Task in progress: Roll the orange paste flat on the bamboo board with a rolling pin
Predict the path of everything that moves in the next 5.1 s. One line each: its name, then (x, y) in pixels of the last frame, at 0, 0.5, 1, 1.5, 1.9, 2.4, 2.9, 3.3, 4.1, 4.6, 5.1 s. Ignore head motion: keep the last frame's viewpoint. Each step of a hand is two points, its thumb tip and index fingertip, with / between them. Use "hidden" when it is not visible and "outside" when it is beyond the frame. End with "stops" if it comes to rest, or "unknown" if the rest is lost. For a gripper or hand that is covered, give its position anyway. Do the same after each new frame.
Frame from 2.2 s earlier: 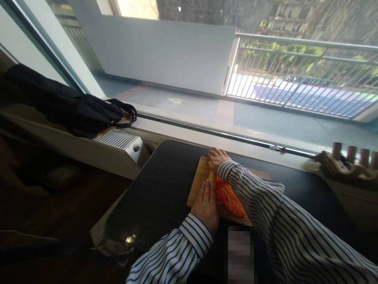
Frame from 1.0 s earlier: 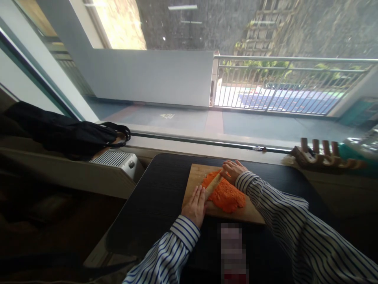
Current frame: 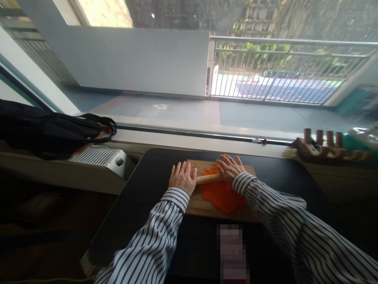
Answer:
wooden rolling pin: (208, 178) (210, 186) (208, 178) (208, 169) (209, 176) (208, 171) (207, 168) (209, 175) (208, 168) (209, 175) (210, 185)
left hand: (194, 170)/(188, 163) (197, 186)/(190, 173) (197, 166)/(190, 157) (199, 152)/(192, 146) (199, 164)/(193, 157) (200, 156)/(194, 150) (198, 150)/(192, 145) (200, 162)/(194, 156) (201, 149)/(194, 145) (202, 164)/(195, 158) (202, 185)/(195, 171)
right hand: (218, 166)/(216, 161) (222, 182)/(221, 170) (219, 167)/(220, 160) (220, 155)/(220, 152) (219, 166)/(219, 160) (219, 157)/(219, 153) (219, 151)/(219, 148) (218, 163)/(218, 158) (216, 153)/(217, 149) (216, 168)/(217, 158) (218, 193)/(220, 174)

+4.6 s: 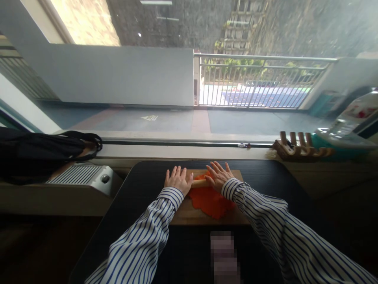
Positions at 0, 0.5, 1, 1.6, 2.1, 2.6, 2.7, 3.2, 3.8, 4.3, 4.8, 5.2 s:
wooden rolling pin: (200, 183) (200, 193) (202, 201) (231, 183) (228, 184) (219, 190) (216, 193) (214, 201) (215, 203) (214, 200) (212, 195) (213, 200)
left hand: (192, 173)/(185, 167) (193, 194)/(186, 181) (188, 206)/(192, 198) (212, 207)/(205, 189) (214, 206)/(207, 191) (203, 198)/(196, 182) (200, 197)/(194, 180) (203, 205)/(202, 195) (199, 206)/(198, 199) (197, 193)/(193, 198) (195, 186)/(195, 180) (198, 193)/(195, 181)
right hand: (205, 175)/(207, 166) (209, 201)/(210, 181) (220, 208)/(213, 197) (249, 195)/(245, 186) (247, 197)/(243, 189) (243, 200)/(238, 191) (240, 201)/(235, 192) (230, 207)/(225, 199) (235, 207)/(232, 198) (233, 193)/(230, 189) (229, 185)/(225, 179) (232, 193)/(226, 181)

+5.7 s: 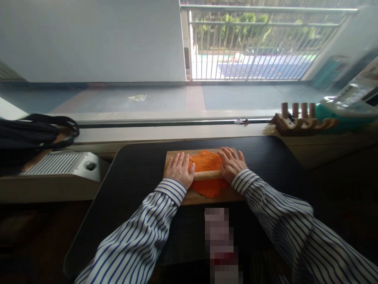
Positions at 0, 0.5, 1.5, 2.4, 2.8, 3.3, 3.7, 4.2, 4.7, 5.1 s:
left hand: (193, 165)/(187, 155) (191, 174)/(185, 161) (191, 173)/(188, 161) (192, 160)/(190, 149) (194, 169)/(191, 158) (194, 171)/(191, 159) (194, 171)/(191, 159) (194, 171)/(191, 159) (193, 166)/(191, 155) (193, 155)/(191, 146)
right hand: (222, 163)/(217, 152) (224, 171)/(220, 159) (224, 172)/(220, 160) (221, 158)/(217, 149) (220, 166)/(219, 156) (225, 218)/(224, 183) (225, 214)/(223, 184) (228, 177)/(226, 165) (220, 166)/(219, 156) (218, 154)/(216, 147)

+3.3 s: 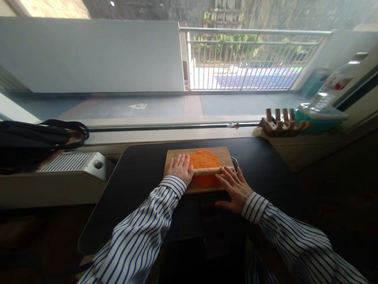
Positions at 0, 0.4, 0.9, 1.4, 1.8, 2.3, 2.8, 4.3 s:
wooden rolling pin: (205, 171) (205, 172) (205, 171) (202, 171) (202, 165) (202, 166) (201, 165) (198, 161)
left hand: (191, 166)/(189, 157) (191, 166)/(189, 157) (191, 166)/(189, 157) (191, 162)/(189, 154) (191, 154)/(189, 146) (192, 155)/(190, 147) (192, 152)/(189, 145) (186, 151)/(182, 144)
right hand: (218, 204)/(217, 175) (218, 202)/(216, 176) (221, 170)/(219, 161) (214, 161)/(213, 154) (212, 152)/(211, 146) (212, 155)/(211, 148) (211, 153)/(209, 146) (209, 144)/(207, 139)

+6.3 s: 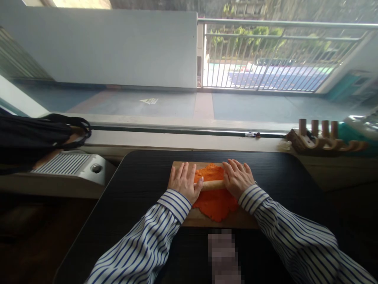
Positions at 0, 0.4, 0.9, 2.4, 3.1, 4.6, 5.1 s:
wooden rolling pin: (211, 185) (208, 174) (209, 178) (204, 169) (209, 174) (205, 167) (209, 174)
left hand: (201, 178)/(194, 164) (196, 161)/(190, 151) (198, 168)/(193, 158) (195, 176)/(196, 165) (203, 189)/(203, 173) (200, 174)/(198, 162) (205, 188)/(203, 170)
right hand: (226, 171)/(223, 162) (220, 156)/(218, 147) (222, 162)/(220, 153) (216, 157)/(213, 150) (221, 165)/(217, 156) (213, 155)/(213, 149) (220, 165)/(220, 157)

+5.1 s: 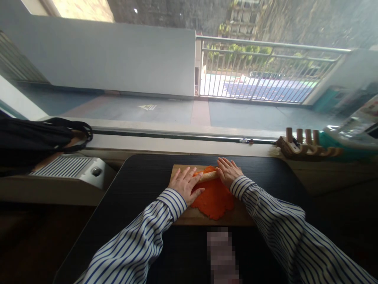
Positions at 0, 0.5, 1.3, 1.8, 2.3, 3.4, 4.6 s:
wooden rolling pin: (207, 177) (211, 181) (209, 181) (209, 176) (208, 171) (215, 187) (212, 188)
left hand: (204, 189)/(202, 173) (204, 201)/(206, 184) (191, 187)/(195, 179) (203, 182)/(197, 168) (202, 169)/(194, 161) (205, 205)/(202, 187) (207, 183)/(199, 172)
right hand: (217, 168)/(217, 161) (223, 180)/(223, 169) (231, 183)/(226, 178) (222, 170)/(220, 164) (218, 159)/(215, 159) (232, 195)/(228, 181) (222, 179)/(221, 171)

